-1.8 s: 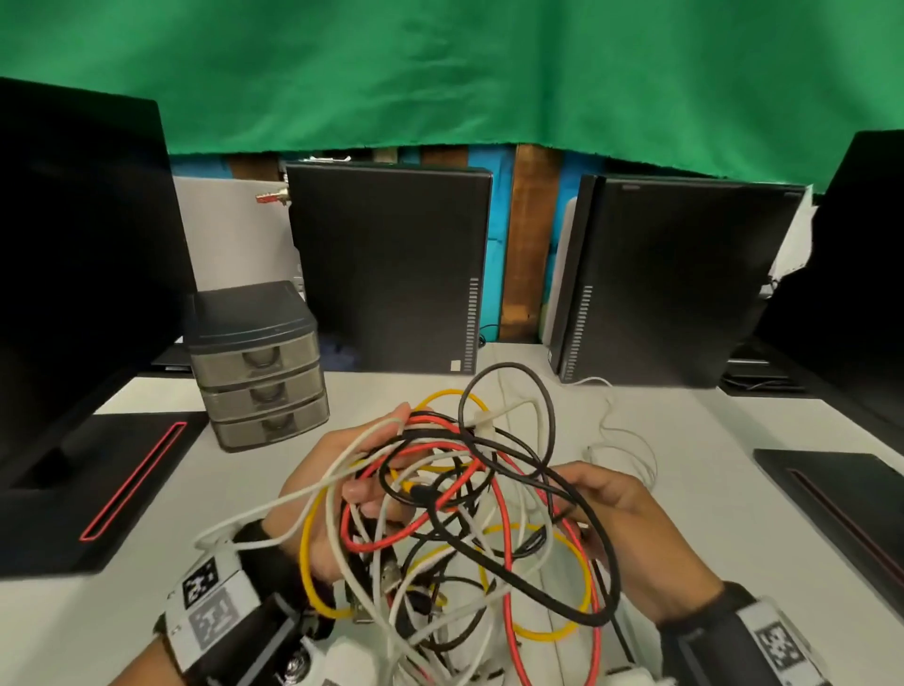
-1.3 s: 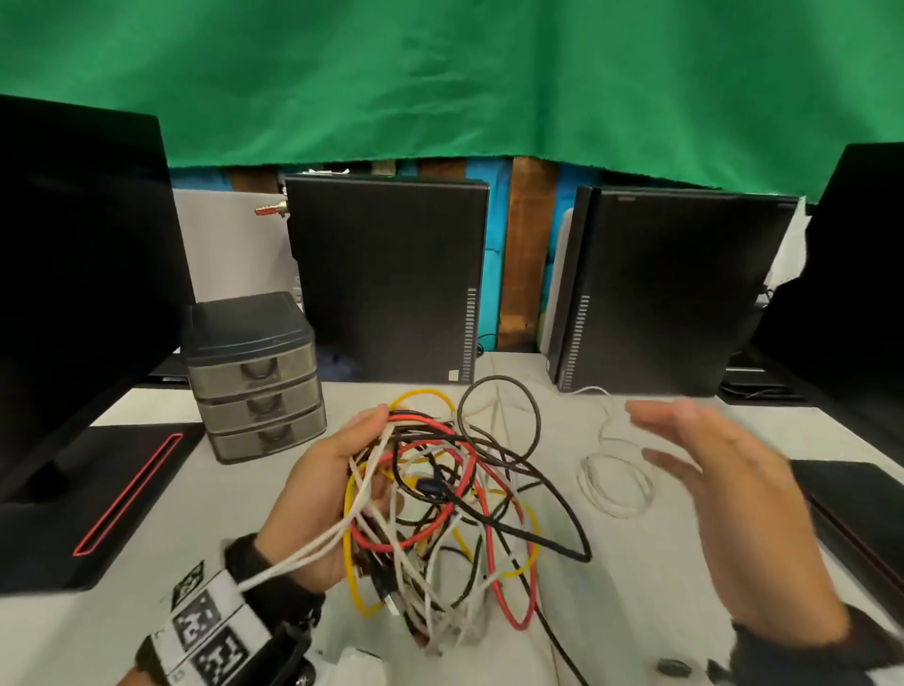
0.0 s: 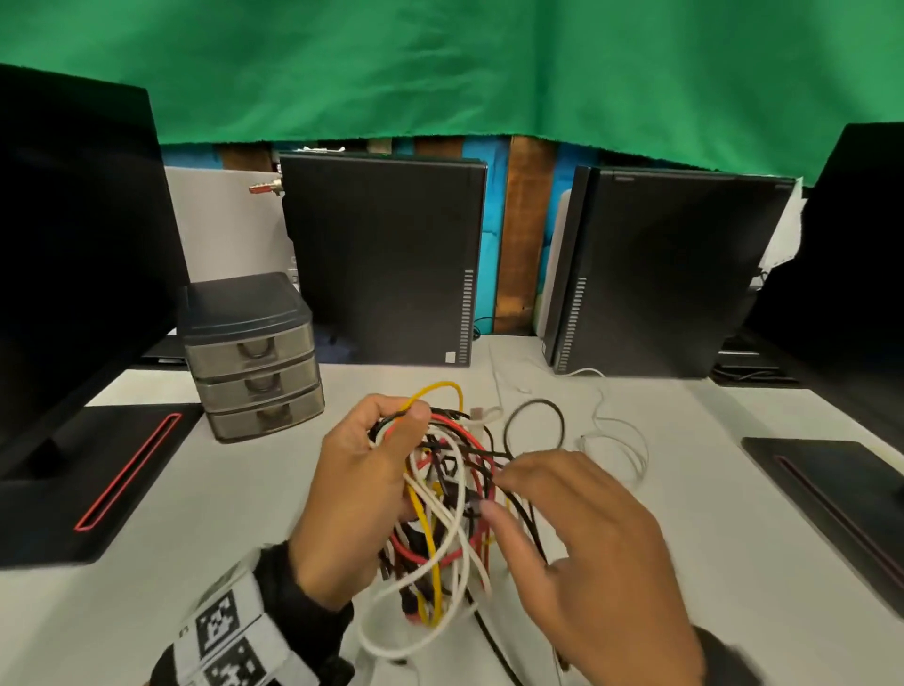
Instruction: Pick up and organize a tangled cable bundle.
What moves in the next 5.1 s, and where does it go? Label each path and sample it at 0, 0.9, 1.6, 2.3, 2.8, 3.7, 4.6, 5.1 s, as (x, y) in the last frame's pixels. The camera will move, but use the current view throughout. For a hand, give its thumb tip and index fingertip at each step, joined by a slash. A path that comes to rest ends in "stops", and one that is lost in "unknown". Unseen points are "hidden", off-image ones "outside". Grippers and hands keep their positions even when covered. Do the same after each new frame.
tangled multicolored cable bundle: (441, 509) (386, 445) (446, 526) (329, 424) (424, 494) (279, 399) (418, 495) (427, 505)
left hand: (427, 404)/(436, 418) (330, 363)/(348, 366) (436, 418)/(449, 430) (278, 341)/(291, 355) (405, 389)/(419, 401) (225, 300)/(236, 307) (394, 438)/(389, 404) (394, 401)/(422, 406)

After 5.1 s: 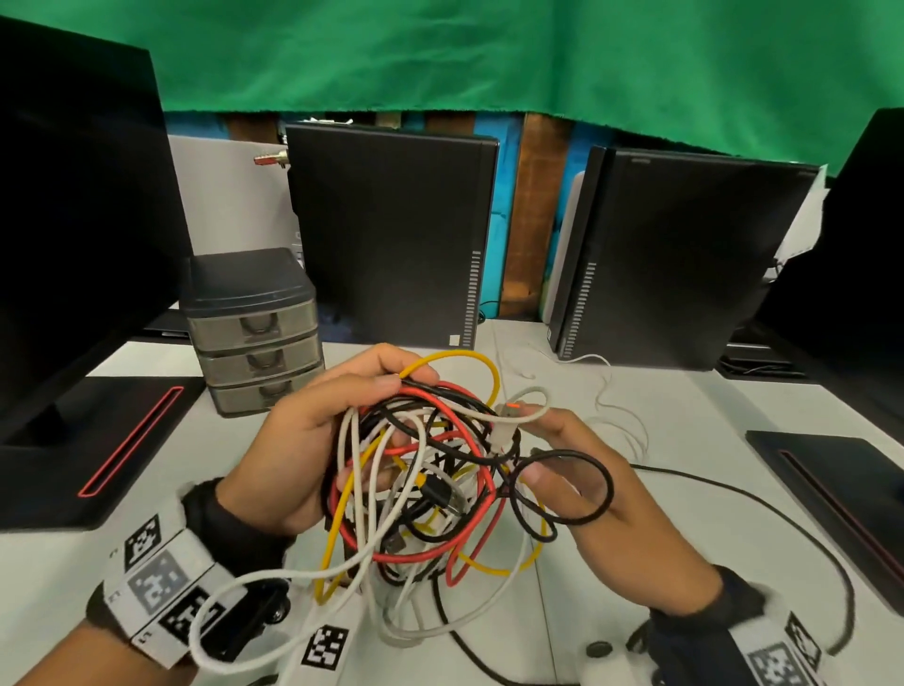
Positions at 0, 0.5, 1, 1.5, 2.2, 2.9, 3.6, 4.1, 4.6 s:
tangled multicolored cable bundle: (428, 484) (426, 469) (434, 447) (484, 496) (533, 530) (530, 529) (493, 529) (486, 569) (494, 564)
left hand: (397, 378)/(426, 384) (449, 411)/(451, 367) (449, 408)/(434, 338) (493, 450)/(522, 425) (534, 541)/(562, 542) (541, 551)/(569, 526) (521, 536)/(545, 528) (525, 558)/(555, 564) (512, 544)/(545, 549)
right hand: (522, 466)/(500, 423) (637, 453)/(607, 443) (501, 509)/(497, 505) (526, 495)/(514, 491) (609, 414)/(607, 420) (582, 419)/(570, 429) (537, 399)/(532, 395) (535, 516)/(505, 471) (599, 446)/(600, 374)

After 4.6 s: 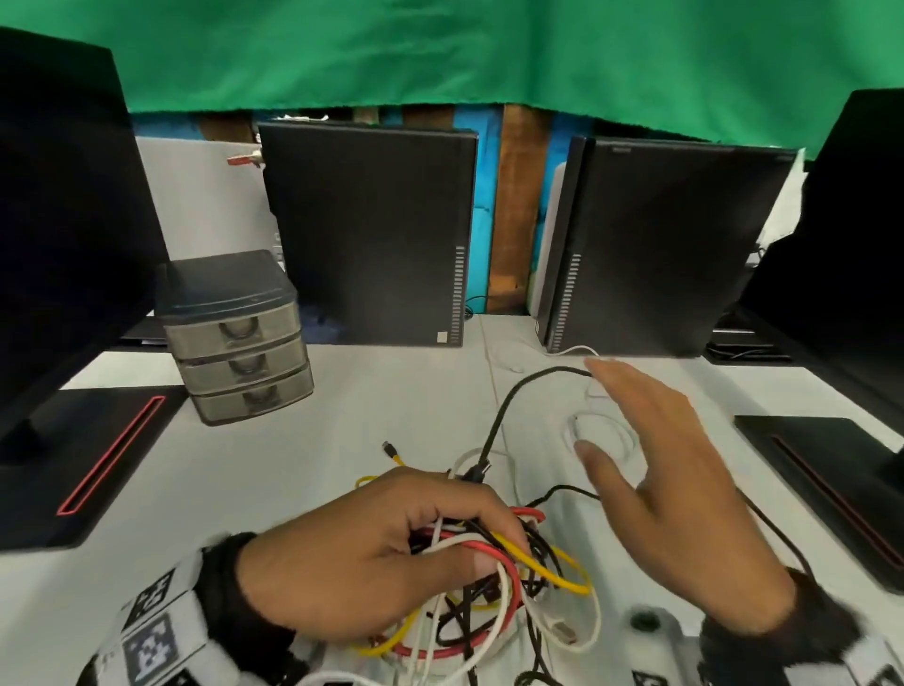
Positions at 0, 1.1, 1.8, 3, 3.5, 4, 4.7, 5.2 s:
tangled multicolored cable bundle: (483, 566) (444, 584) (445, 594) (434, 528) (457, 529) (432, 492) (435, 491) (440, 501)
left hand: (500, 544)/(534, 548) (477, 555)/(510, 549) (484, 553)/(513, 547) (464, 471)/(476, 445) (492, 503)/(496, 457) (447, 447)/(445, 423) (449, 448)/(444, 421) (472, 468)/(454, 421)
right hand: (587, 440)/(585, 367) (498, 508)/(481, 497) (503, 509)/(482, 489) (525, 473)/(531, 503) (489, 482)/(491, 524) (541, 452)/(523, 431) (503, 509)/(484, 494) (483, 517)/(490, 552)

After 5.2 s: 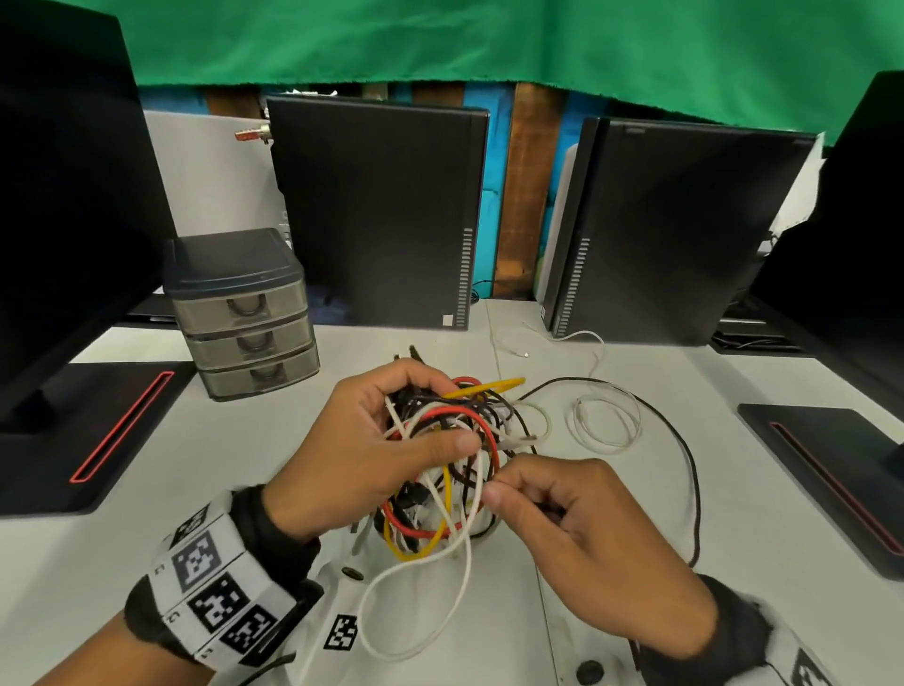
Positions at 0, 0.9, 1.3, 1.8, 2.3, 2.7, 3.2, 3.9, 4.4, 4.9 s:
tangled multicolored cable bundle: (445, 474) (443, 529) (430, 506) (422, 519) (437, 539) (428, 521) (442, 545) (375, 473) (341, 469) (397, 455)
left hand: (478, 442)/(461, 397) (459, 517)/(473, 516) (437, 498)/(446, 485) (422, 504)/(440, 499) (414, 538)/(440, 545) (409, 514)/(434, 506) (418, 540)/(459, 547) (368, 439)/(367, 424) (280, 444)/(283, 409) (347, 381)/(351, 354)
right hand: (488, 490)/(493, 524) (455, 408)/(442, 415) (615, 294)/(626, 314) (463, 447)/(432, 416) (448, 442)/(412, 410) (571, 292)/(574, 311) (478, 480)/(448, 458) (617, 375)/(608, 376) (480, 469)/(470, 405) (503, 442)/(480, 445)

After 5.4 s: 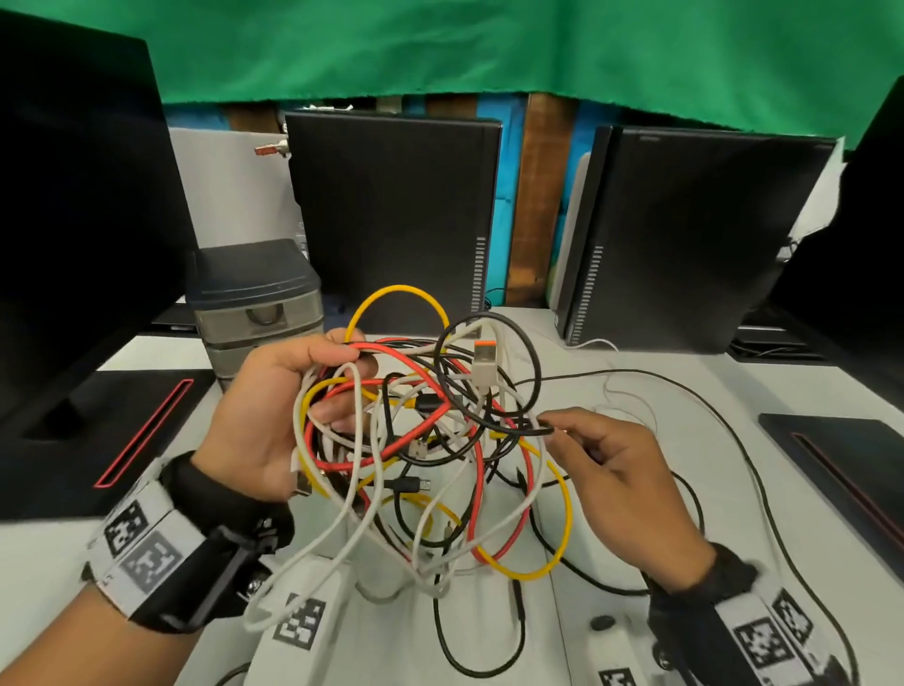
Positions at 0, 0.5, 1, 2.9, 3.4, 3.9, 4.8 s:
tangled multicolored cable bundle: (427, 446) (416, 437) (426, 464) (424, 475) (416, 455) (430, 451) (437, 460)
left hand: (357, 351)/(351, 364) (352, 348)/(327, 371) (386, 374)/(373, 378) unknown
right hand: (542, 430)/(520, 434) (528, 442)/(510, 443) (532, 448)/(505, 464) (493, 480)/(478, 491) (548, 450)/(526, 448) (438, 568)/(422, 531) (478, 510)/(473, 524)

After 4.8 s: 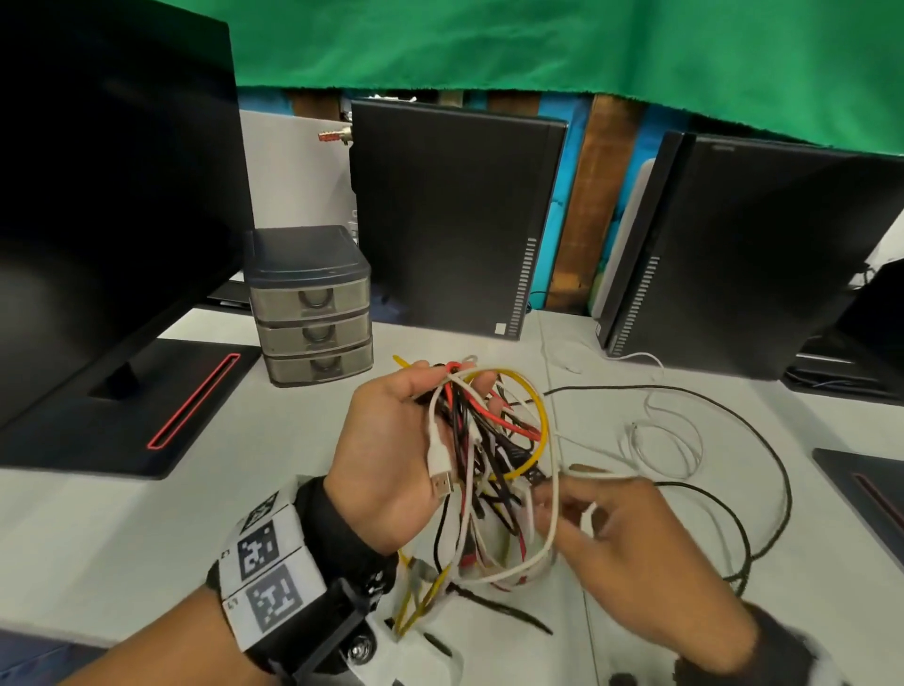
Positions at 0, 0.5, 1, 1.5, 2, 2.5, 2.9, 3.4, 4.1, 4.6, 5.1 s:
tangled multicolored cable bundle: (484, 460) (488, 459) (515, 442) (495, 432) (480, 440) (469, 438) (470, 433) (478, 453) (484, 490) (501, 506) (441, 440)
left hand: (453, 370)/(488, 353) (461, 371)/(492, 365) (516, 421)/(506, 370) (498, 397)/(462, 361) (444, 333)/(469, 311) (414, 315)/(448, 314) (400, 306)/(422, 336) (399, 304)/(426, 344) (410, 349)/(423, 380) (437, 383)/(466, 406) (337, 280)/(366, 341)
right hand: (522, 515)/(517, 528) (497, 539)/(489, 528) (491, 524)/(496, 534) (514, 499)/(530, 541) (578, 477)/(572, 505) (562, 477)/(554, 492) (624, 435)/(627, 474) (633, 440)/(615, 456) (614, 447)/(597, 413) (604, 441)/(602, 454) (583, 444)/(567, 405)

